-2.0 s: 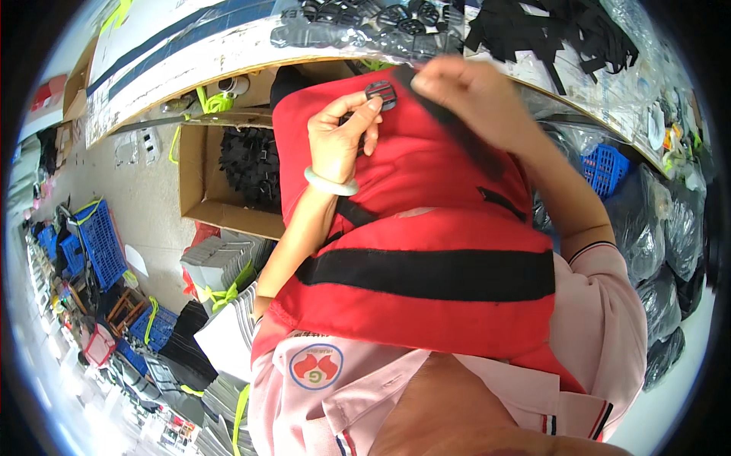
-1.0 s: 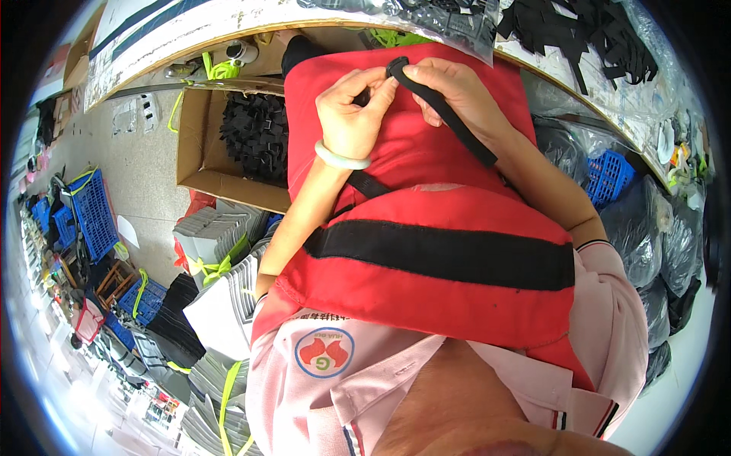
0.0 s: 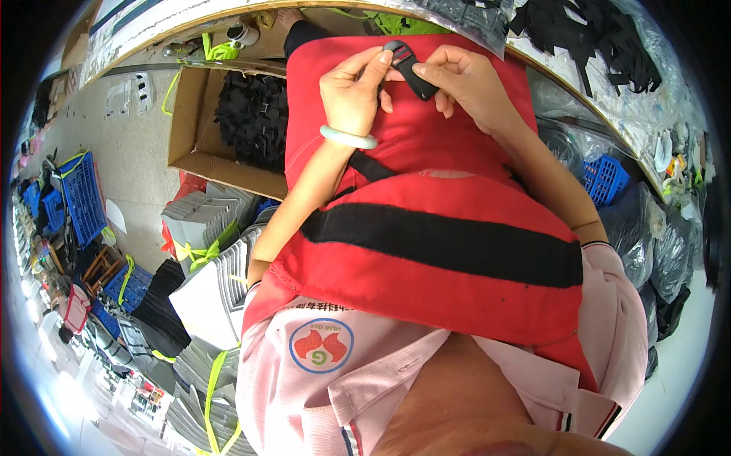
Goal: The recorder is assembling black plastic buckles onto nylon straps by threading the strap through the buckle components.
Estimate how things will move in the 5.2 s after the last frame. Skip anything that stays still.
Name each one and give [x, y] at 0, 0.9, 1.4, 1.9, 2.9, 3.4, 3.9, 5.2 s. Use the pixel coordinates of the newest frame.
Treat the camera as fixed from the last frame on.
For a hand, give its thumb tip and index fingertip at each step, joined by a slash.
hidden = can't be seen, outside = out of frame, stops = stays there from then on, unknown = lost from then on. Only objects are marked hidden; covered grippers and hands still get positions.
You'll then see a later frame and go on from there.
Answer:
black plastic buckle: [397, 54] [398, 88] hidden hidden hidden hidden hidden hidden
black nylon strap: [419, 80] [398, 97] hidden hidden hidden hidden hidden hidden
black plastic buckle: hidden hidden hidden [348, 76] [378, 60] [375, 67] [383, 73] [385, 71]
black nylon strap: hidden hidden hidden hidden [443, 109] [412, 92] [422, 101] [382, 66]
left hand: [385, 57]/[391, 51] [386, 104]/[395, 98] [248, 132]/[247, 113] [354, 79]/[361, 79] [386, 76]/[388, 70] [369, 78]/[372, 68] [363, 64]/[383, 70] [382, 87]/[383, 72]
right hand: [421, 68]/[425, 79] [402, 67]/[407, 63] outside outside [400, 73]/[399, 83] [386, 48]/[369, 54] [390, 60]/[386, 59] [398, 62]/[390, 70]

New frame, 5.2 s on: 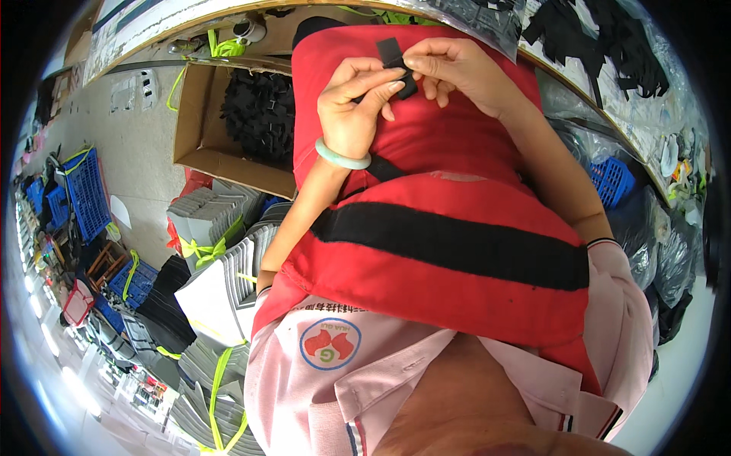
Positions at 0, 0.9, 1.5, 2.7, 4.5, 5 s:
black plastic buckle: [397, 71] [270, 125] hidden hidden hidden hidden
black plastic buckle: hidden hidden [356, 75] [385, 66] [390, 63] [399, 78]
black nylon strap: hidden hidden hidden [418, 91] [403, 80] [406, 93]
left hand: [396, 87]/[397, 72] [239, 138]/[238, 122] [367, 80]/[375, 66] [392, 76]/[388, 60] [390, 73]/[385, 58] [389, 89]/[394, 78]
right hand: [412, 63]/[404, 70] [479, 30]/[474, 20] outside [404, 67]/[404, 81] [411, 71]/[409, 65] [414, 62]/[397, 72]

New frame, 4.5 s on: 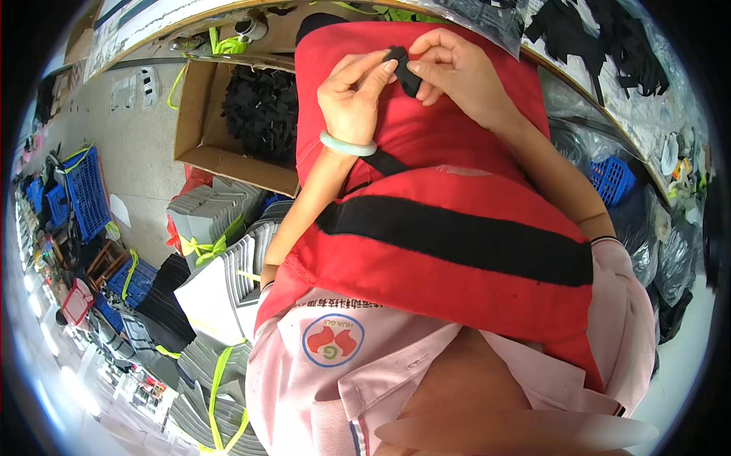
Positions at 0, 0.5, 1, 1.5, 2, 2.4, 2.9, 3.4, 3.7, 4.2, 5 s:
black plastic buckle: [394, 58] [403, 73] [405, 97] [404, 108] [374, 114] hidden hidden hidden hidden hidden hidden
black nylon strap: [407, 75] [409, 88] [405, 111] [404, 123] [375, 113] hidden hidden hidden hidden hidden hidden
handful of black plastic buckles: hidden hidden hidden hidden hidden hidden hidden outside [455, 23] [447, 55] [421, 75]
black plastic buckle: hidden hidden hidden hidden hidden hidden hidden hidden hidden [461, 27] [441, 43]
left hand: [394, 68]/[389, 53] [393, 84]/[398, 73] [392, 103]/[396, 94] [388, 114]/[394, 104] [357, 135]/[366, 124] [330, 81]/[316, 41] outside outside outside [453, 6]/[468, 19] [430, 41]/[440, 54]
right hand: [415, 66]/[413, 60] [418, 57]/[400, 67] [410, 76]/[413, 80] [411, 95]/[410, 97] [377, 85]/[376, 79] [373, 118]/[368, 112] [409, 106]/[404, 102] [415, 92]/[408, 88] [507, 11]/[494, 9] [471, 29]/[461, 28] [542, 16]/[533, 1]

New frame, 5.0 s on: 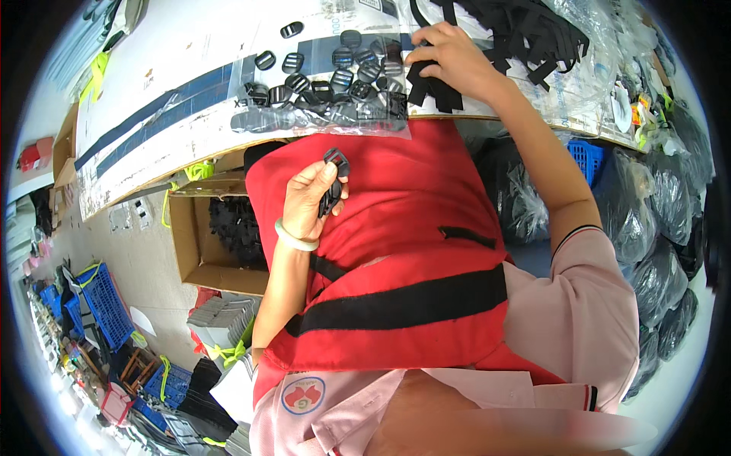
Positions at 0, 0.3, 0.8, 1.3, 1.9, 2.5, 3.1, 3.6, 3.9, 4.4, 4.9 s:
handful of black plastic buckles: [329, 198] [325, 188] [309, 181] [321, 200] [324, 207] [307, 202] [301, 217] [211, 290] [287, 235] [312, 224] [325, 213]
black plastic buckle: [336, 161] [331, 152] [324, 154] [331, 161] [327, 174] [319, 173] [338, 210] hidden hidden hidden hidden
black nylon strap: hidden hidden [370, 169] [359, 171] [346, 190] [331, 182] [330, 200] hidden hidden hidden hidden
black plastic buckle: hidden hidden hidden hidden hidden hidden hidden hidden hidden [312, 187] [336, 179]
left hand: [325, 165]/[340, 170] [330, 157]/[335, 162] [331, 167]/[322, 157] [323, 174]/[327, 167] [321, 177]/[329, 171] [319, 184]/[316, 171] [332, 220]/[332, 210] [217, 274]/[209, 265] [290, 213]/[287, 203] [308, 197]/[317, 189] [326, 182]/[333, 184]
right hand: [428, 65]/[413, 55] [412, 24]/[409, 22] [342, 152]/[346, 167] [338, 150]/[328, 159] [332, 170]/[328, 166] [327, 173]/[333, 177] [331, 184]/[331, 182] [302, 226]/[288, 215] [309, 228]/[310, 230] [328, 207]/[325, 206] [437, 14]/[440, 7]

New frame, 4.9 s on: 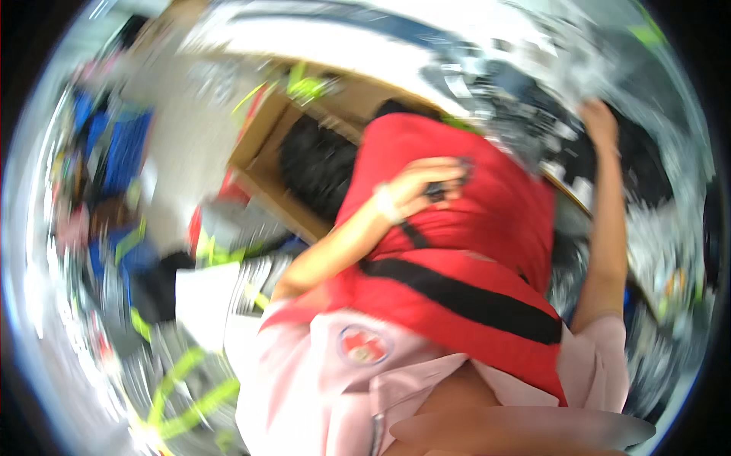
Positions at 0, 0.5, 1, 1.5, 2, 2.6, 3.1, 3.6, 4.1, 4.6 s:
handful of black plastic buckles: [435, 190] [428, 189] [414, 190] [424, 146] [408, 139] [421, 156] [415, 178] [413, 176] [404, 171] [399, 181]
black plastic buckle: [463, 170] [452, 163] [438, 167] [444, 103] [438, 118] [444, 137] [435, 153] [430, 147] [434, 153] [436, 174]
black nylon strap: hidden hidden [592, 87] [482, 150] [469, 158] [463, 160] [455, 186] [441, 159] [441, 171] [431, 187]
left hand: [454, 167]/[456, 172] [447, 164]/[450, 169] [432, 170]/[439, 175] [441, 114]/[447, 111] [434, 130]/[433, 118] [441, 147]/[441, 136] [421, 146]/[434, 158] [423, 149]/[430, 150] [430, 158]/[430, 149] [428, 178]/[435, 169]
right hand: [579, 106]/[582, 102] [573, 95]/[578, 90] [596, 78]/[599, 72] [466, 116]/[461, 126] [461, 125]/[454, 128] [461, 127]/[454, 115] [445, 154]/[437, 149] [451, 154]/[447, 145] [444, 161]/[446, 170] [447, 169]/[440, 175]

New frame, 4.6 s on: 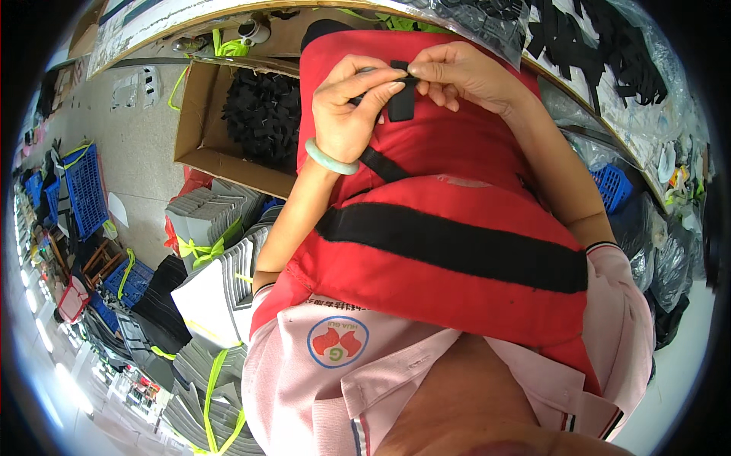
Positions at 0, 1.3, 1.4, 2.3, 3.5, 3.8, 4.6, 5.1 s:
handful of black plastic buckles: [358, 98] [355, 112] [361, 115] [396, 97] [393, 82] [388, 99] [378, 90] [376, 97]
black plastic buckle: hidden [381, 74] [393, 69] [412, 67] [421, 56] [412, 69] [412, 63] [412, 80]
black nylon strap: hidden hidden hidden [549, 6] [457, 92] [446, 104] [420, 71] [410, 96]
left hand: [394, 86]/[400, 73] [350, 71]/[369, 63] [364, 79]/[378, 68] [406, 62]/[419, 65] [415, 61]/[416, 49] [397, 62]/[410, 68] [407, 74]/[408, 62] [407, 83]/[410, 72]
right hand: [415, 71]/[409, 81] [394, 75]/[389, 83] [408, 68]/[401, 80] outside [441, 45]/[430, 51] [426, 66]/[417, 61] [440, 49]/[427, 54] [421, 100]/[426, 111]

